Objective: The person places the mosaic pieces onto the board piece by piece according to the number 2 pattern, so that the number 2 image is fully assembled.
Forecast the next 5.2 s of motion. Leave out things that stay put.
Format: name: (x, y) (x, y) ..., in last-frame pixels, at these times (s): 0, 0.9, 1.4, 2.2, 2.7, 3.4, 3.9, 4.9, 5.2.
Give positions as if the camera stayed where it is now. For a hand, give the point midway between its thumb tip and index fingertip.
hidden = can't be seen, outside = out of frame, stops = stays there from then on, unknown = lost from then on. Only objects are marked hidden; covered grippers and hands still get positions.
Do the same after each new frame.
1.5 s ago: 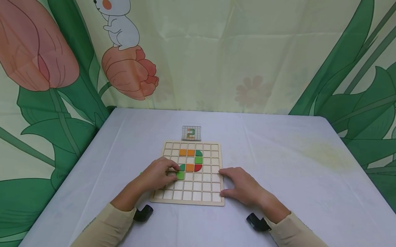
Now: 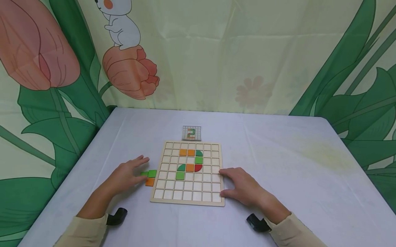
light green square tile: (144, 174) (145, 173) (145, 173) (148, 170) (156, 173) (168, 181) (173, 184) (179, 184) (180, 185)
left hand: (150, 170) (145, 175) (145, 175) (149, 172) (157, 175) (168, 182) (175, 184) (180, 186) (180, 186)

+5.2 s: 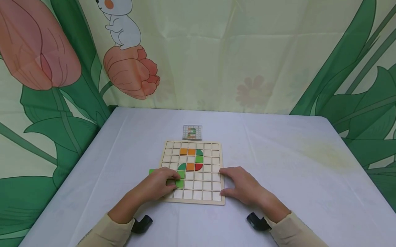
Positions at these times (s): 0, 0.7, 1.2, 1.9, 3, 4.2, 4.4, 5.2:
light green square tile: (152, 172) (152, 172) (152, 172) (152, 172) (153, 172) (152, 170) (152, 169) (166, 173)
left hand: (181, 185) (181, 185) (176, 177) (159, 171) (154, 171) (153, 173) (153, 172) (168, 175)

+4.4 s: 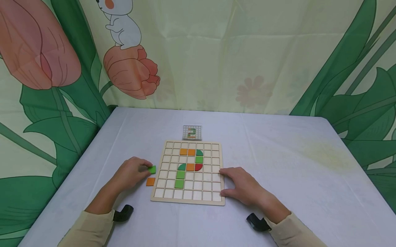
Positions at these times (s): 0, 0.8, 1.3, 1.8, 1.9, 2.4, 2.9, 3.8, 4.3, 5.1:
light green square tile: (152, 169) (166, 174) (177, 179) (185, 183) (187, 184) stops
left hand: (153, 172) (168, 176) (179, 181) (187, 184) (188, 185) (190, 186) (190, 186) (185, 182) (172, 179) (158, 179)

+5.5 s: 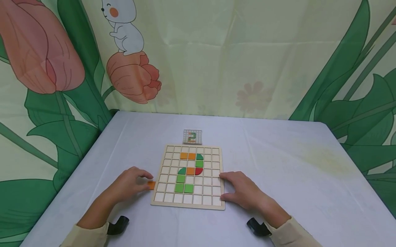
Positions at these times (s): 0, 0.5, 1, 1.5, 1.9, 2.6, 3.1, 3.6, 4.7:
orange square tile: (152, 185) (151, 185) (151, 185) (152, 183) (160, 182) (179, 185) (188, 185) (193, 186) (199, 189)
left hand: (154, 186) (152, 188) (152, 188) (154, 186) (162, 185) (181, 188) (191, 189) (196, 189) (201, 192)

